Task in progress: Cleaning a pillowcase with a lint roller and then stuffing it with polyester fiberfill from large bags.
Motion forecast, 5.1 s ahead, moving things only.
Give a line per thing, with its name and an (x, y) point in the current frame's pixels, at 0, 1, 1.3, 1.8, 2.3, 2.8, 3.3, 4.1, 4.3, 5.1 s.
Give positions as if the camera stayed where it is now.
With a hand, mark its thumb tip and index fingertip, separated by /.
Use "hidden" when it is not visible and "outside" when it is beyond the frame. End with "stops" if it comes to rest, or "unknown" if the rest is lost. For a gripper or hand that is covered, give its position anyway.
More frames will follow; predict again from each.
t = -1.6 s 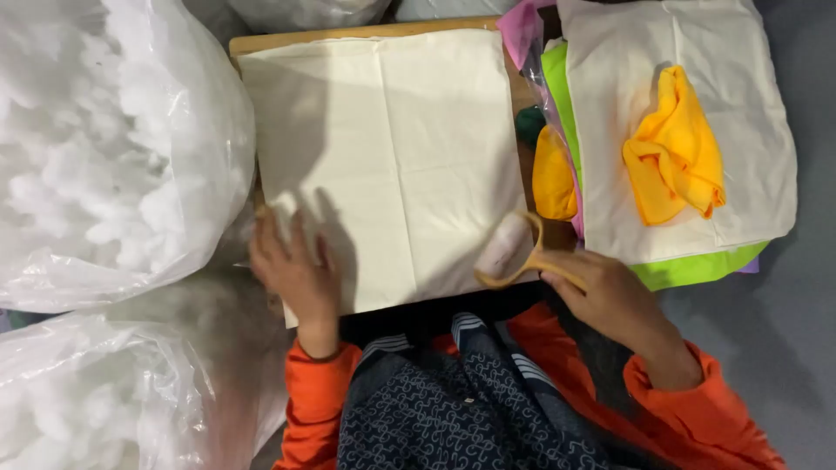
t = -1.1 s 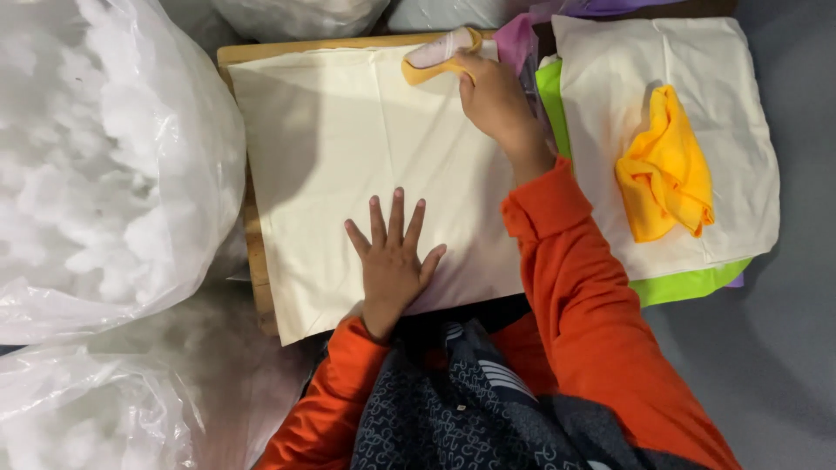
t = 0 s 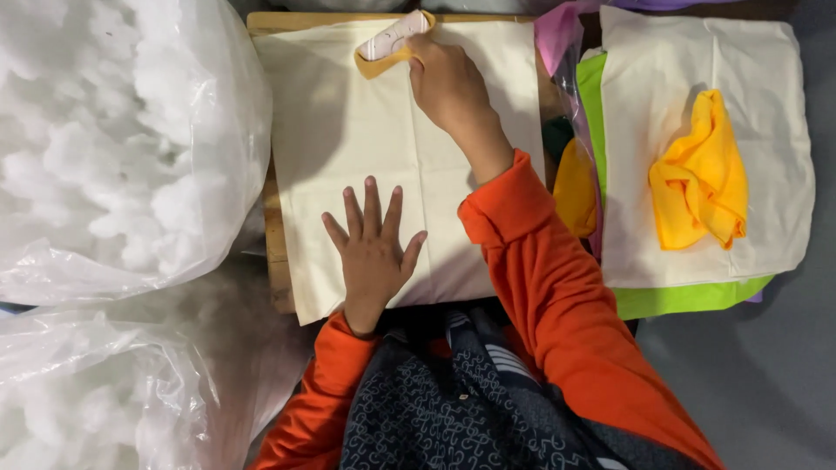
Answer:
cream pillowcase: (411, 163) (411, 163) (411, 163) (411, 163) (411, 163) (416, 163) (455, 292) (406, 191) (412, 189) (416, 162)
yellow-handled lint roller: (402, 50) (373, 180) (519, 248) (397, 281) (458, 268) (536, 243) (769, 232) (526, 111) (515, 198) (449, 77)
left hand: (426, 233)/(398, 188) (348, 237)/(329, 206) (349, 237)/(328, 204) (336, 242)/(325, 209) (337, 243)/(325, 214) (318, 302)/(284, 306) (281, 415)/(277, 426) (409, 214)/(388, 157) (423, 198)/(398, 145) (369, 199)/(340, 157)
right hand: (413, 61)/(407, 48) (387, 202)/(375, 185) (542, 261)/(528, 244) (423, 296)/(408, 285) (480, 287)/(468, 273) (540, 272)/(562, 248) (722, 300)/(719, 258) (549, 152)/(567, 95) (533, 232)/(524, 195) (461, 92)/(450, 69)

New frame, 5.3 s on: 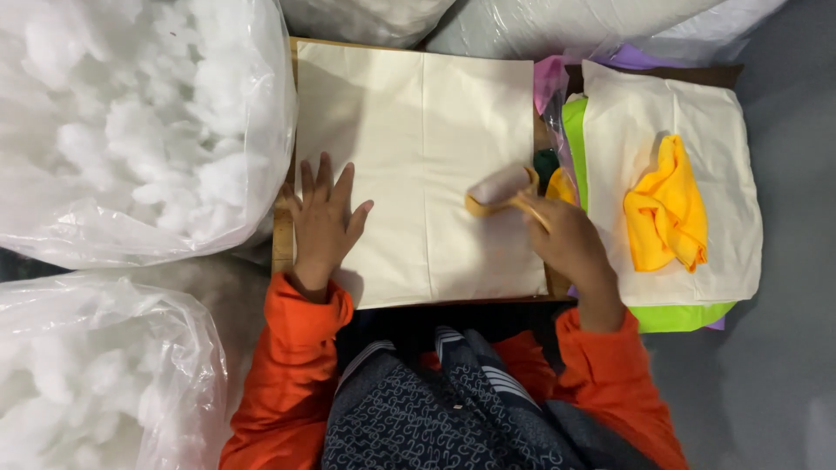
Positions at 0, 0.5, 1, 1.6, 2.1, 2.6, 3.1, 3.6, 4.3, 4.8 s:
yellow-handled lint roller: (511, 197) (391, 136) (474, 201) (405, 178) (526, 275) (395, 266) (516, 214) (481, 100) (414, 166) (465, 213)
left hand: (372, 205)/(351, 168) (346, 189)/(321, 159) (340, 187)/(322, 163) (325, 185)/(314, 172) (320, 193)/(317, 172) (315, 192)/(316, 174) (472, 258)/(464, 205) (461, 252)/(454, 204) (389, 228)/(355, 181) (387, 219)/(349, 177)
right hand: (529, 217)/(515, 197) (405, 153)/(391, 139) (497, 220)/(481, 204) (419, 196)/(409, 185) (541, 297)/(532, 273) (420, 281)/(402, 270) (527, 233)/(523, 211) (491, 110)/(488, 99) (423, 185)/(418, 172) (479, 238)/(468, 216)

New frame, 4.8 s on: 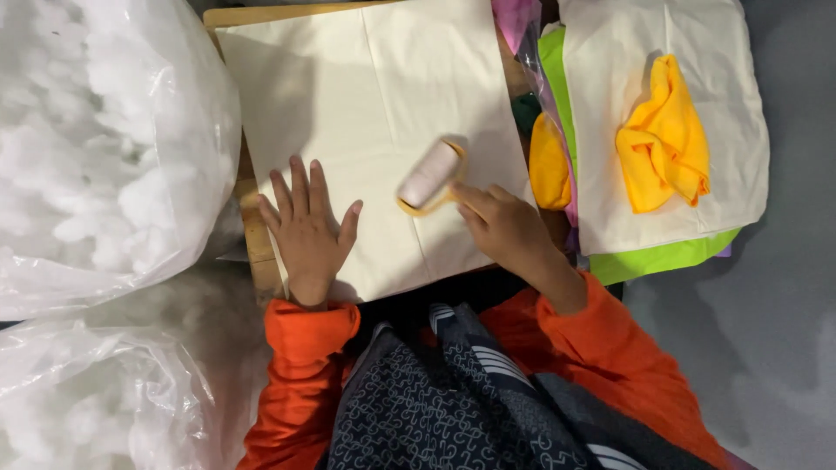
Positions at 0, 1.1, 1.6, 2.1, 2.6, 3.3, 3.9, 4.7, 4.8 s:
cream pillowcase: (388, 146) (388, 172) (395, 136) (424, 119) (403, 147) (422, 145) (421, 163) (424, 155) (427, 176)
yellow-handled lint roller: (444, 185) (637, 110) stops
left hand: (362, 205)/(314, 165) (438, 251)/(433, 241) (292, 208)/(275, 208) (305, 125)/(329, 122) (220, 160)/(259, 105) (322, 170)/(253, 149) (284, 151)/(305, 139) (299, 174)/(295, 148) (303, 165)/(318, 146)
right hand: (463, 211)/(448, 189) (480, 224)/(478, 219) (552, 121)/(540, 117) (596, 58)/(547, 52) (561, 91)/(525, 74) (558, 104)/(547, 95) (550, 94)/(528, 92) (546, 109)/(550, 100) (564, 98)/(562, 81)

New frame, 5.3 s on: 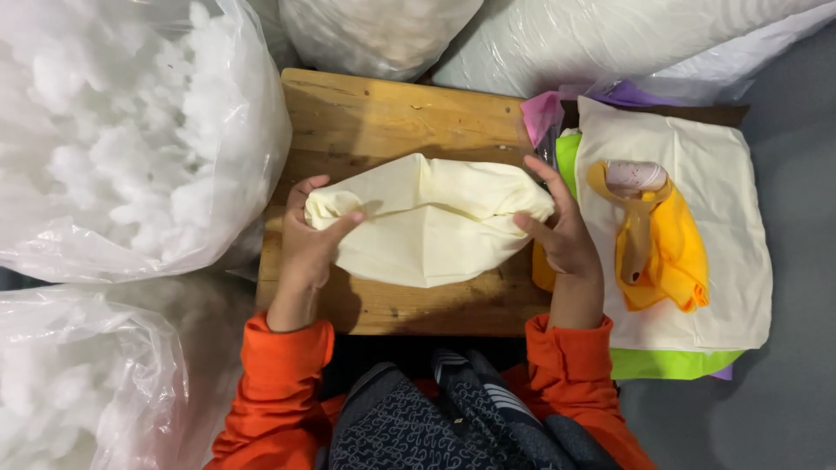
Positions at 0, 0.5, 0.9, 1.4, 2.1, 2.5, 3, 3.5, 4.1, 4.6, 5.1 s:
cream pillowcase: (428, 219) (429, 222) (437, 212) (436, 211) (438, 209) (428, 219) (417, 221) (415, 230) (417, 214) (417, 219) (412, 228)
left hand: (358, 218)/(322, 181) (327, 231)/(301, 243) (340, 242)/(344, 186) (354, 213)/(352, 169) (350, 202)/(315, 161) (334, 212)/(321, 192) (326, 232)/(313, 177) (397, 266)/(392, 202) (363, 232)/(378, 185) (385, 243)/(381, 190) (264, 258)/(221, 231)
right hand: (517, 215)/(533, 159) (561, 206)/(574, 207) (541, 211)/(530, 201) (512, 222)/(509, 199) (517, 223)/(556, 174) (502, 224)/(529, 172) (456, 250)/(441, 169) (452, 266)/(452, 220) (454, 236)/(440, 183) (451, 256)/(444, 186) (340, 233)/(329, 191)

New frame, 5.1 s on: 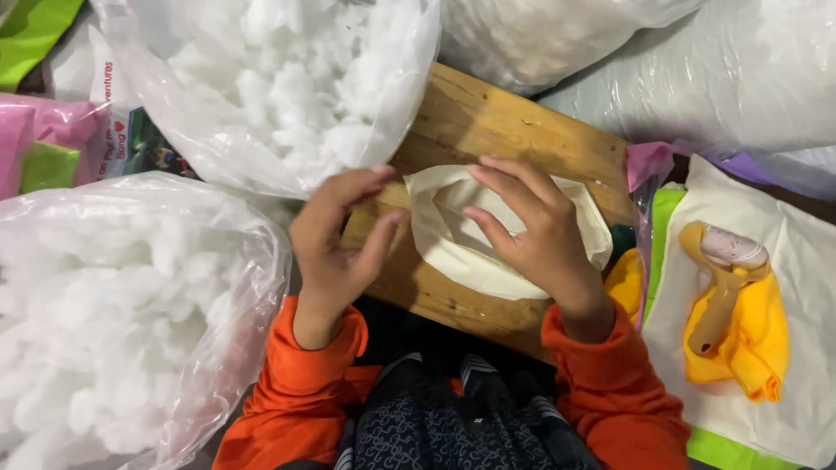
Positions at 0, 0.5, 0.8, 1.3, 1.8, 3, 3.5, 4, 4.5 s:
cream pillowcase: (503, 232) (503, 232) (503, 232) (503, 232) (503, 232) (503, 232) (481, 224) (487, 221) (507, 227)
clump of white polyester fiberfill: hidden (339, 81) (319, 93) (510, 114) (533, 223) (517, 218) (497, 221) (489, 219) (512, 228)
left hand: (409, 208)/(388, 174) (293, 167)/(256, 126) (292, 176)/(252, 130) (388, 251)/(279, 158) (525, 248)/(546, 204) (473, 242)/(511, 189) (439, 223)/(453, 205) (472, 227)/(473, 195) (477, 241)/(491, 206)
right hand: (461, 211)/(467, 170) (328, 154)/(311, 131) (356, 101)/(312, 66) (494, 118)/(504, 90) (509, 251)/(525, 224) (538, 255)/(547, 209) (534, 249)/(537, 219) (506, 245)/(507, 218) (548, 246)/(542, 218)

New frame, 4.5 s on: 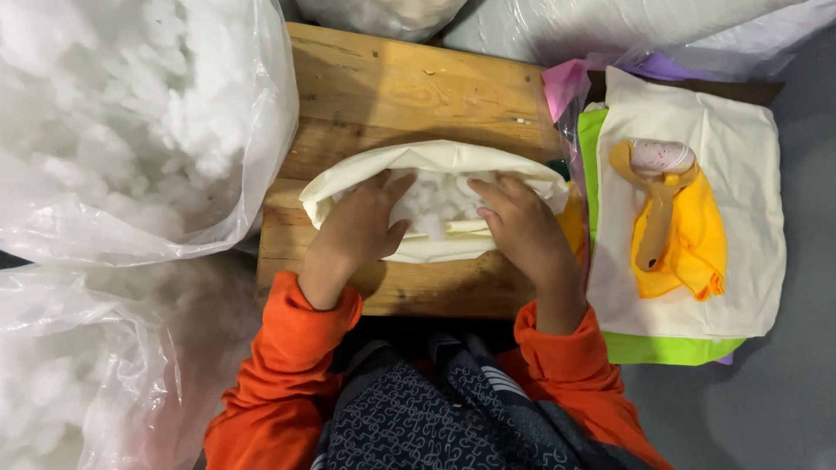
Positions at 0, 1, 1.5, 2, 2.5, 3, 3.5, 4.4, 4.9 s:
cream pillowcase: (431, 201) (431, 200) (428, 203) (432, 198) (436, 190) (437, 206) (441, 215) (432, 201) (430, 193)
clump of white polyester fiberfill: (438, 200) (430, 200) (428, 209) (436, 207) (435, 179) (438, 195) (440, 209) (429, 194) (433, 188)
left hand: (405, 223)/(411, 180) (401, 214)/(412, 201) (416, 210)/(421, 188) (350, 193)/(354, 191) (281, 177)/(268, 189) (310, 210)/(326, 210) (342, 235)/(346, 170) (400, 214)/(415, 157) (398, 192)/(400, 170)
right hand: (479, 209)/(466, 181) (467, 224)/(441, 190) (446, 214)/(440, 195) (533, 189)/(524, 193) (603, 182)/(602, 194) (585, 192)/(556, 195) (518, 265)/(530, 162) (454, 209)/(446, 178) (462, 193)/(454, 171)

